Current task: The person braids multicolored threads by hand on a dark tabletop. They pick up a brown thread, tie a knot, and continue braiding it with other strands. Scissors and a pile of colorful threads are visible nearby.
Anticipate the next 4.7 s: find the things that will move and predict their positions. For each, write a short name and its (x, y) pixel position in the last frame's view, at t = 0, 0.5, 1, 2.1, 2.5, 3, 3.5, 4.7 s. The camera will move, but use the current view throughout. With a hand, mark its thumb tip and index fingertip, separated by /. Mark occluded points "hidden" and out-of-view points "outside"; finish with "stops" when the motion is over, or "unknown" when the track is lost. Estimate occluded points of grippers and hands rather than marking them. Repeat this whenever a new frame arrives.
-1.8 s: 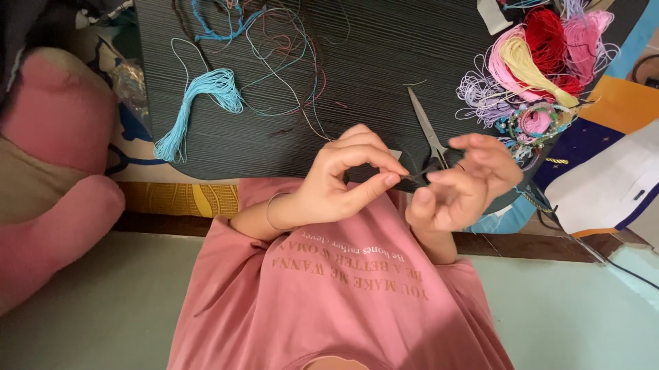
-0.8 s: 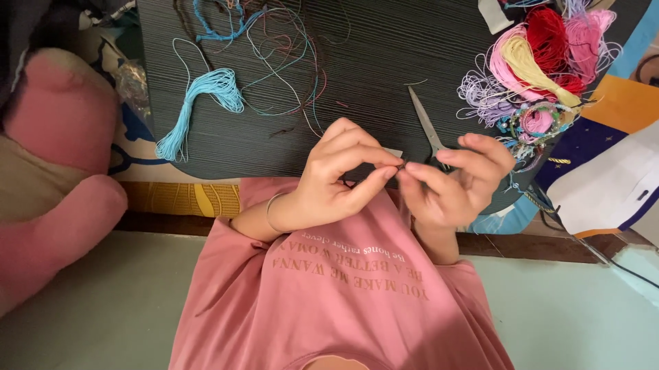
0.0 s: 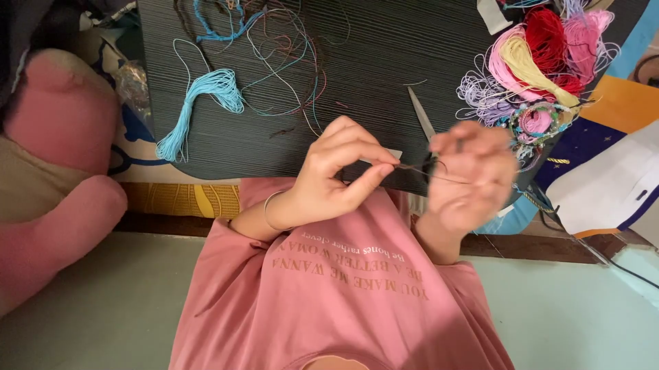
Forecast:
brown braided thread: (408, 166) (402, 173) (410, 175) (409, 186) (410, 187) (410, 183) (400, 178) (410, 186)
left hand: (391, 164)/(396, 162) (395, 174)/(397, 169) (397, 177)/(403, 173) (402, 194)/(402, 185) (393, 185)/(403, 186) (393, 183)/(399, 180) (393, 181)/(400, 176) (399, 192)/(405, 183)
right hand: (482, 184)/(469, 180) (404, 183)/(413, 178) (420, 168)/(426, 168) (410, 179)/(417, 175) (416, 189)/(416, 179) (413, 199)/(442, 206) (408, 179)/(417, 175) (424, 177)/(415, 179)

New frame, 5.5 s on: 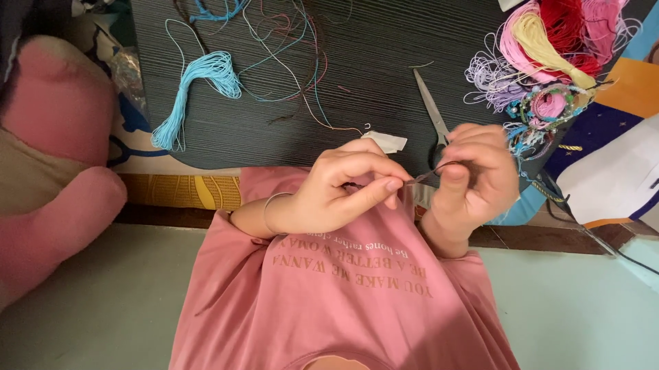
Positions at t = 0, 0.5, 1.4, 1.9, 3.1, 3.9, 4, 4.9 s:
brown braided thread: (413, 181) (413, 176) (410, 172) (414, 189) (421, 164) (408, 119) (406, 120) (415, 61)
left hand: (398, 182)/(410, 179) (401, 181)/(407, 170) (393, 177)/(405, 171) (394, 198)/(405, 188) (401, 164)/(411, 159) (397, 120)/(403, 116) (397, 118)/(404, 115) (403, 65)/(411, 64)
right hand: (454, 167)/(446, 155) (419, 187)/(423, 176) (419, 180)/(420, 173) (421, 198)/(427, 190) (428, 164)/(428, 165) (438, 125)/(435, 125) (409, 124)/(424, 118) (424, 55)/(427, 60)

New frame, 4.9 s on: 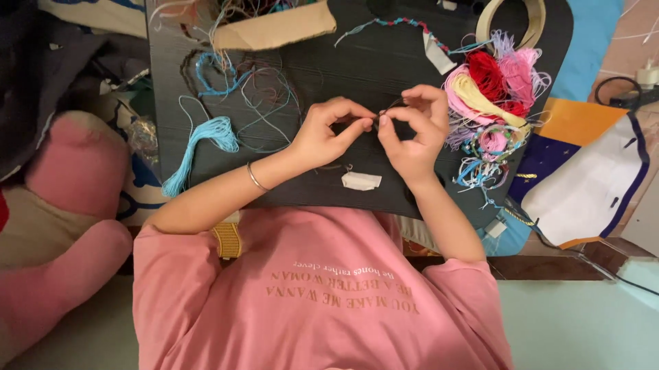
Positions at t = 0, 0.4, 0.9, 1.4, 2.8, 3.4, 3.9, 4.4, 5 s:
brown braided thread: (378, 115) (376, 109) (378, 108) (379, 105) (371, 102) (371, 111) (375, 112) (423, 173) (421, 187)
left hand: (369, 119)/(375, 118) (363, 113)/(370, 110) (366, 111)/(371, 108) (364, 108)/(370, 106) (361, 105)/(368, 104) (365, 113)/(370, 109) (368, 113)/(376, 113) (404, 178)/(413, 164) (403, 204)/(411, 189)
right hand: (384, 110)/(387, 114) (399, 103)/(407, 92) (408, 90)/(401, 100) (418, 83)/(408, 95) (374, 100)/(378, 104) (375, 105)/(378, 110) (384, 112)/(378, 105) (434, 197)/(445, 187) (425, 206)/(432, 190)

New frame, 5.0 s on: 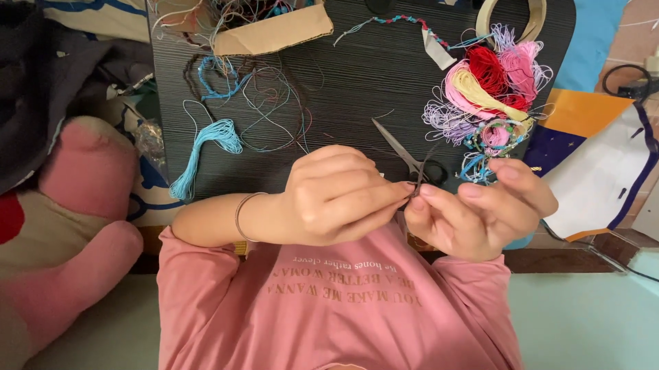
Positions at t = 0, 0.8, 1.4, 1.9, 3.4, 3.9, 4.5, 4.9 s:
brown braided thread: (417, 186) (406, 184) (400, 177) (392, 173) (392, 184) (394, 184) (394, 187) (387, 184)
left hand: (400, 203)/(407, 188) (396, 198)/(398, 186) (389, 190)/(394, 180) (388, 183)/(385, 176) (380, 192)/(384, 188) (383, 190)/(386, 187) (380, 191)/(382, 189) (379, 190)/(379, 191)
right hand: (422, 204)/(429, 188) (409, 203)/(420, 187) (408, 179)/(413, 182) (399, 179)/(402, 180) (402, 195)/(419, 187) (409, 190)/(417, 182) (412, 182)/(415, 178) (393, 187)/(404, 185)

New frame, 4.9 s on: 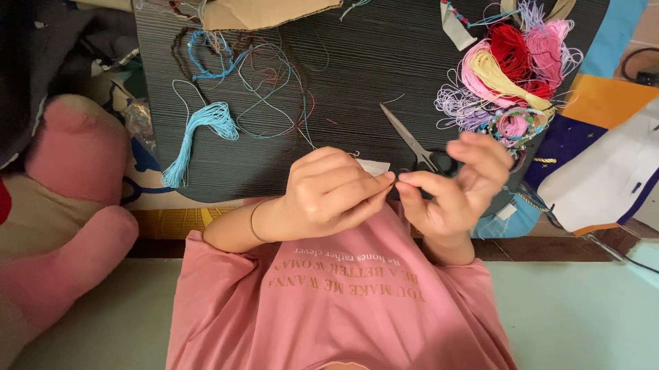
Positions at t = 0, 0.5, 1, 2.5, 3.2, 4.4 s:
brown braided thread: (396, 179) (394, 181) (404, 190) (397, 191) (397, 202) (392, 185)
left hand: (387, 186)/(388, 186) (385, 186)/(388, 184) (392, 198)/(396, 195) (386, 206)/(390, 195) (385, 211)/(390, 204) (381, 202)/(388, 187)
right hand: (403, 183)/(414, 179) (392, 190)/(411, 177) (448, 200)/(427, 205) (406, 201)/(409, 194) (407, 207)/(404, 201) (415, 205)/(421, 196)

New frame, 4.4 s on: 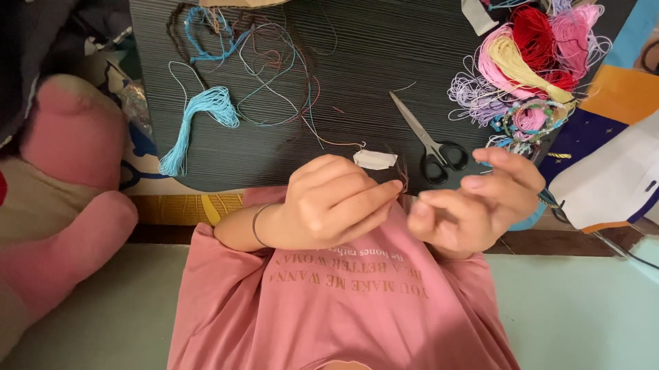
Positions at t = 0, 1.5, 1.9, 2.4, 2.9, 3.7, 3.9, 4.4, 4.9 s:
brown braided thread: (403, 181) (397, 176) (401, 179) (396, 178) (409, 214) (399, 192) (404, 196) (403, 193) (402, 199)
left hand: (390, 199)/(398, 183) (386, 190)/(390, 183) (386, 188)/(392, 185) (382, 182)/(390, 180) (396, 208)/(402, 207) (386, 194)/(390, 191) (387, 195)/(390, 193) (385, 195)/(390, 195) (390, 204)/(393, 197)
right hand: (426, 203)/(432, 192) (405, 178)/(412, 177) (414, 187)/(425, 181) (396, 190)/(423, 177) (429, 228)/(421, 228) (404, 195)/(419, 191) (450, 203)/(435, 198) (445, 188)/(440, 183) (412, 205)/(416, 199)

